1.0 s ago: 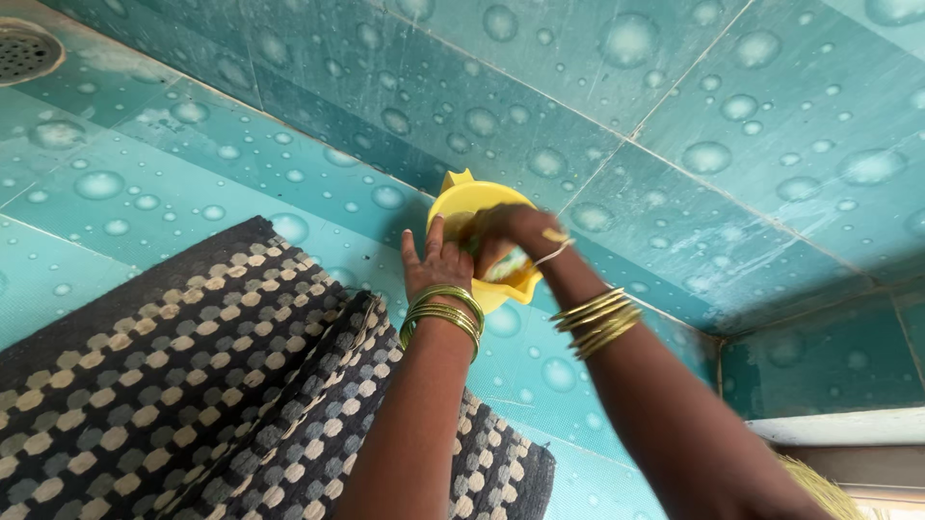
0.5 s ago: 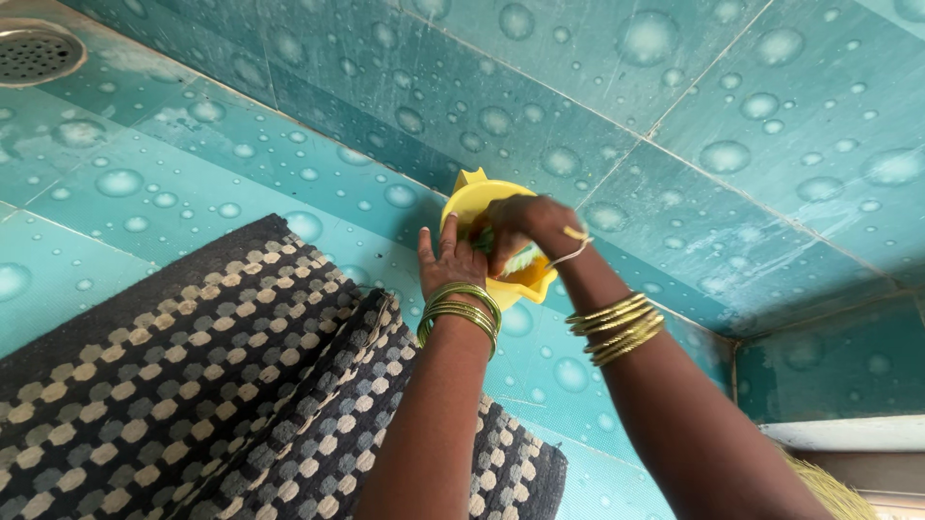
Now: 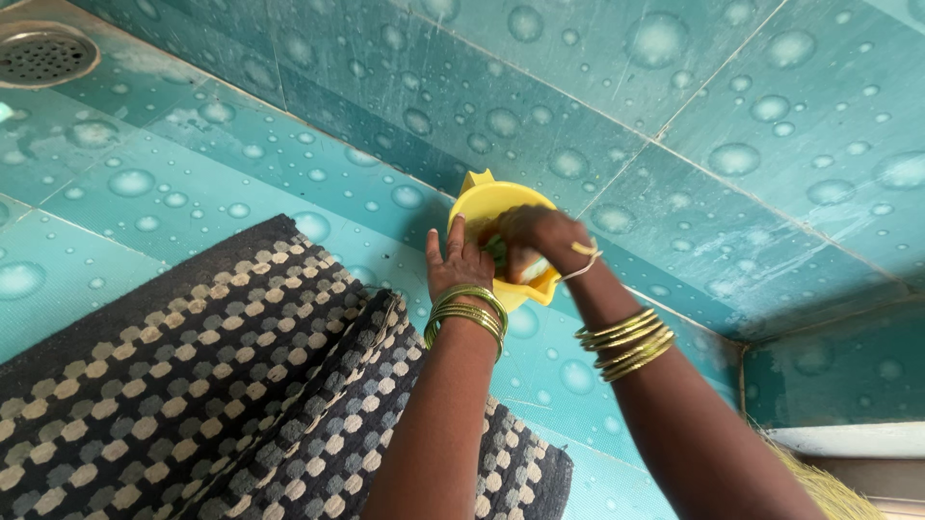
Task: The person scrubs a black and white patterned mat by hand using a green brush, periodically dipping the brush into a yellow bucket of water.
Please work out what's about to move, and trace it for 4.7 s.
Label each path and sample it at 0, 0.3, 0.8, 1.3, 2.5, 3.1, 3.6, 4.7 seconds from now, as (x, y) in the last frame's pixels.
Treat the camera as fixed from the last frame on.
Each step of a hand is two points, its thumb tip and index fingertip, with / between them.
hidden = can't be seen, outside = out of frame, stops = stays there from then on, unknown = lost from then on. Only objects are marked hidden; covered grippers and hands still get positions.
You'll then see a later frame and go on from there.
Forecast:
green scrub brush: (517, 260) (504, 252) (529, 222) (153, 350) (149, 409) (119, 427) (97, 471) (116, 431)
left hand: (473, 303)/(477, 254) (471, 286)/(481, 255) (264, 348)/(199, 313) outside/(40, 477) outside/(44, 472) (160, 517)/(44, 468) (154, 517)/(40, 469) outside/(29, 475)
right hand: (517, 277)/(496, 241) (511, 296)/(486, 259) (526, 240)/(512, 200) (170, 407)/(131, 347) (217, 419)/(186, 381) (190, 450)/(143, 385) (186, 438)/(210, 383) (185, 435)/(156, 391)

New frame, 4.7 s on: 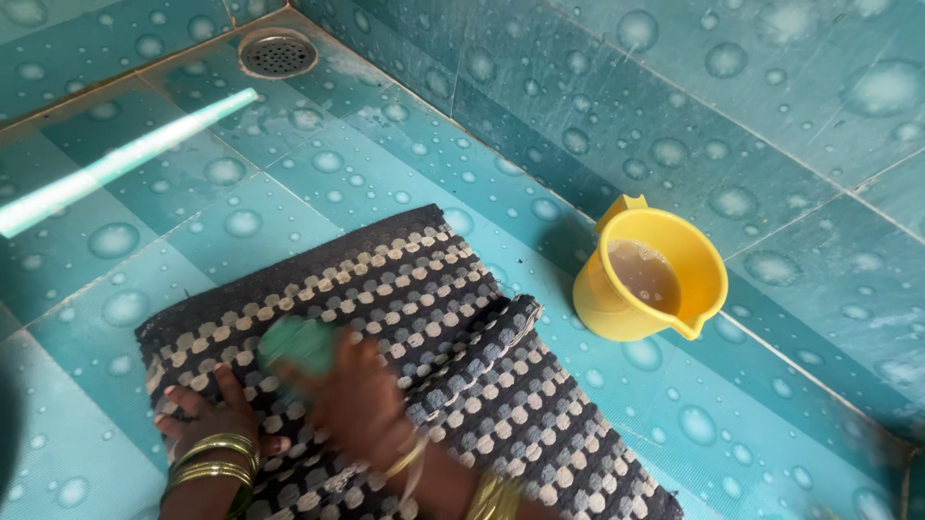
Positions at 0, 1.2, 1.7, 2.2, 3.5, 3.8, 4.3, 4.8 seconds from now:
green scrub brush: (299, 351) (430, 258) (426, 262) (422, 266) (392, 284) (473, 239) (423, 316) (455, 341)
left hand: (286, 439)/(216, 369) (282, 437)/(207, 370) (285, 439)/(214, 367) (282, 441)/(213, 371) (287, 443)/(218, 373) (287, 445)/(219, 373) (321, 447)/(274, 378) (354, 481)/(323, 430)
right hand: (344, 370)/(330, 328) (436, 307)/(411, 263) (435, 298)/(418, 262) (428, 311)/(411, 264) (406, 326)/(384, 279) (468, 272)/(458, 226) (442, 358)/(414, 304) (495, 384)/(449, 332)

